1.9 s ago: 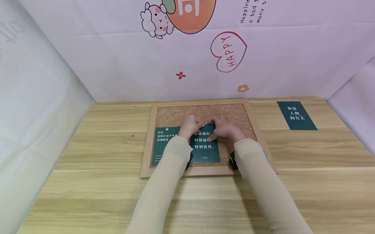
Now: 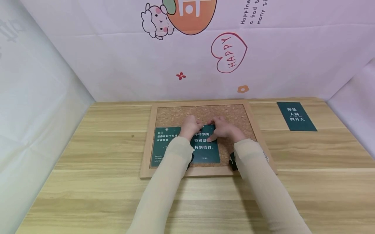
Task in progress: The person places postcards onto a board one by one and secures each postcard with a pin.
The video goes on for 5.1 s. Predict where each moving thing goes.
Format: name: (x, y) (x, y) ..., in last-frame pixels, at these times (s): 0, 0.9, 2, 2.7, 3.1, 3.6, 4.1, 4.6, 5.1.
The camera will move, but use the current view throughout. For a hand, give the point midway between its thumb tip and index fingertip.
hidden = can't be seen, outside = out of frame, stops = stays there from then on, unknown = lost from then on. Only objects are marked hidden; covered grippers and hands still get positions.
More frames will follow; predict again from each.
left hand: (204, 127) (204, 127) (204, 123) (179, 114) (165, 116) (160, 118) (160, 121) stops

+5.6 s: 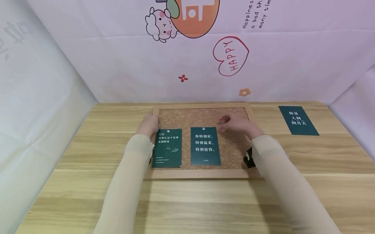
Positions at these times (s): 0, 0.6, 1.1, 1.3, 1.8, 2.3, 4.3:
dark green postcard with large white characters 你是人间四月天: (298, 120) (298, 120) (298, 120) (297, 120) (297, 120) (295, 122) (289, 119)
right hand: (223, 124) (280, 117) (305, 125) (303, 127) (303, 125) (304, 130) (299, 113)

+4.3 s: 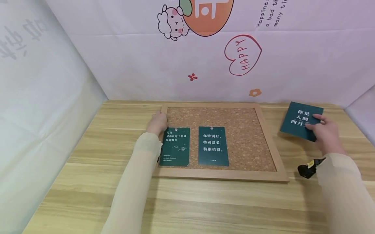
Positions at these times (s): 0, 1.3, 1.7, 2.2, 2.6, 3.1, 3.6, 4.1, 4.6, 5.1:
dark green postcard with large white characters 你是人间四月天: (302, 121) (267, 124) (259, 130) (253, 138) (250, 145) (248, 146) stops
right hand: (313, 116) (283, 114) (272, 118) (262, 126) (258, 130) (257, 132) (254, 133) (253, 133) (251, 132) (250, 132)

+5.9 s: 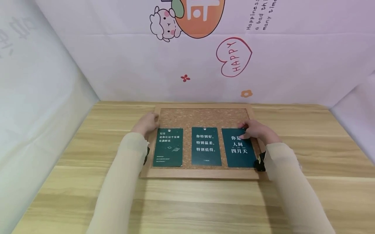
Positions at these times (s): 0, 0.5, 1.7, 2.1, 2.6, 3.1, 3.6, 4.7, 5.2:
small metal thumbtack: hidden hidden hidden hidden hidden (137, 135) (146, 124) (187, 112) (206, 116)
left hand: (162, 118) (154, 120) (137, 134) (137, 134) (140, 135) (140, 135) (150, 124) (190, 113) (210, 117)

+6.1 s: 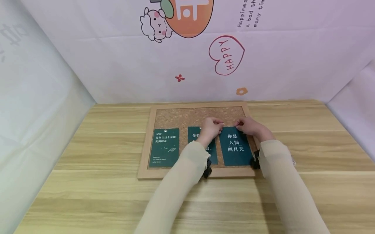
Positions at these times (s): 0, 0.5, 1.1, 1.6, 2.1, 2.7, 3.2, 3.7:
small metal thumbtack: (224, 124) (229, 126) (230, 126) stops
left hand: (227, 123) (233, 125) stops

